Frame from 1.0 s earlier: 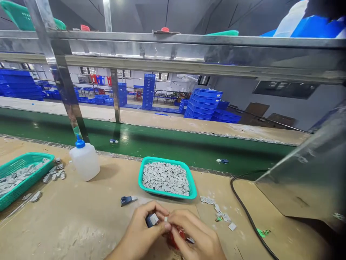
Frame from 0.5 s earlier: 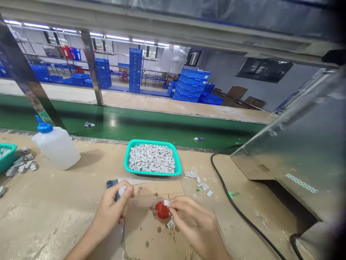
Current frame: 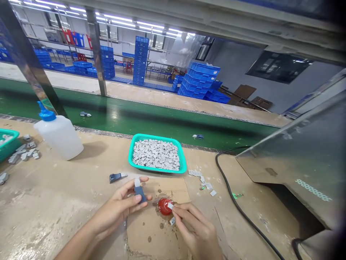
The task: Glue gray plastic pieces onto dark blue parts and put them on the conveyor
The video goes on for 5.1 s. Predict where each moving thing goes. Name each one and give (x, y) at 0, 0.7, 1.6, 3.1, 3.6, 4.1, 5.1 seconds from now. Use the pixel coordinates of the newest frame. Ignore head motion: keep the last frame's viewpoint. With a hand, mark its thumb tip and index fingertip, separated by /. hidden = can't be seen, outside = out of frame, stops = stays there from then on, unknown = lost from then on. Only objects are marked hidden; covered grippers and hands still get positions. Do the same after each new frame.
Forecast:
dark blue part with gray tip: (139, 191) (149, 212) (126, 146) hidden (85, 133) stops
small gray plastic piece: (170, 206) (164, 211) hidden hidden hidden hidden hidden
dark blue part with gray tip: (198, 136) (198, 136) (198, 136) hidden (143, 237) (113, 174) (145, 207)
small gray plastic piece: hidden hidden hidden (216, 222) (162, 252) (171, 209) (172, 200)
left hand: (144, 192)/(147, 178) (154, 217)/(154, 203) (129, 143)/(126, 134) unknown
right hand: (179, 211)/(172, 211) (171, 217)/(167, 217) (177, 156)/(170, 158) (225, 234)/(210, 227) outside (178, 215)/(173, 215) (177, 208)/(173, 205)

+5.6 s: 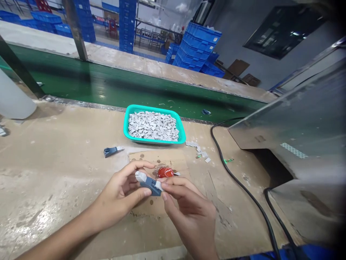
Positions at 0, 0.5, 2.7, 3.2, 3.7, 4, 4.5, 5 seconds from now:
dark blue part with gray tip: (150, 183) (144, 177) hidden hidden (73, 95) stops
dark blue part with gray tip: (206, 112) (206, 112) hidden hidden hidden (131, 163) (130, 176) (161, 189)
small gray plastic piece: hidden hidden hidden (170, 209) (164, 213) (179, 181) (174, 176) (174, 175)
left hand: (152, 188)/(154, 167) (149, 176)/(148, 158) unknown
right hand: (164, 194)/(160, 188) (154, 197)/(148, 185) unknown

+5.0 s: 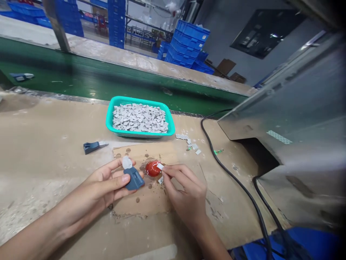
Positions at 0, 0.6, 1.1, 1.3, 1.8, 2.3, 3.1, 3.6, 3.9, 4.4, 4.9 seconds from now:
dark blue part with gray tip: (132, 176) hidden hidden hidden (108, 76) (109, 74) (49, 56) stops
small gray plastic piece: (161, 166) (161, 175) (142, 185) (137, 176) hidden hidden hidden hidden hidden hidden hidden
dark blue part with gray tip: (94, 147) (94, 147) (94, 147) (94, 147) (94, 147) (94, 147) (125, 216) (126, 180) (119, 170) (133, 172) (139, 182)
small gray plastic piece: hidden hidden hidden hidden hidden hidden hidden (145, 180) (161, 164) (158, 165) (141, 179)
left hand: (134, 173)/(137, 160) (141, 187)/(137, 175) (141, 193)/(138, 180) (139, 177)/(137, 163) (107, 85)/(111, 82) (113, 93)/(112, 82) (153, 228)/(127, 220) (140, 188)/(129, 177) (120, 174)/(128, 156) (128, 175)/(129, 163) (138, 186)/(137, 172)
right hand: (168, 172)/(160, 173) (168, 182)/(163, 177) (153, 195)/(142, 192) (152, 199)/(132, 188) (161, 124)/(160, 129) (173, 119)/(171, 125) unknown

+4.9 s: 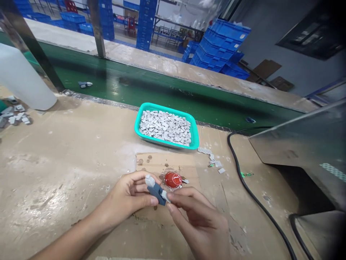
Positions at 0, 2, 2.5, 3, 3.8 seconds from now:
dark blue part with gray tip: (156, 190) (100, 92) stops
dark blue part with gray tip: (251, 121) (254, 103) (190, 225) (156, 202) (160, 176)
left hand: (161, 200)/(161, 186) (282, 102)/(273, 101) (187, 218)/(160, 218) (172, 200)/(155, 200) (162, 183)/(158, 172)

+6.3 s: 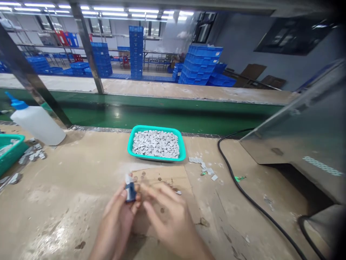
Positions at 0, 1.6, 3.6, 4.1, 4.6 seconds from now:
dark blue part with gray tip: (130, 189) (90, 120) (90, 120) hidden hidden
left hand: (130, 188)/(133, 179) (58, 125)/(39, 120) unknown
right hand: (157, 192)/(145, 179) (191, 173)/(192, 167) (194, 166)/(186, 163) (156, 152)/(153, 143) (166, 143)/(160, 138)

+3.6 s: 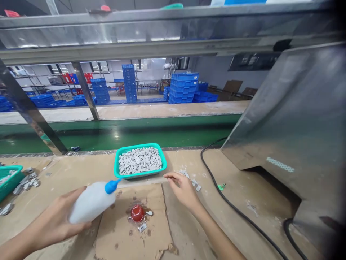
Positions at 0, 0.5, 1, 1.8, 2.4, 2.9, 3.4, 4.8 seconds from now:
dark blue part with gray tip: hidden hidden (222, 117) (222, 117) (222, 117) (222, 117) (225, 130) (64, 184)
small gray plastic piece: hidden hidden hidden hidden (145, 164) (201, 176) hidden (135, 207)
right hand: (171, 177)/(164, 175) (141, 168)/(138, 160) (149, 158)/(144, 155) (147, 157)/(143, 159) (148, 165)/(142, 163) (202, 175)/(198, 176) (203, 173)/(201, 173) (141, 213)/(135, 212)

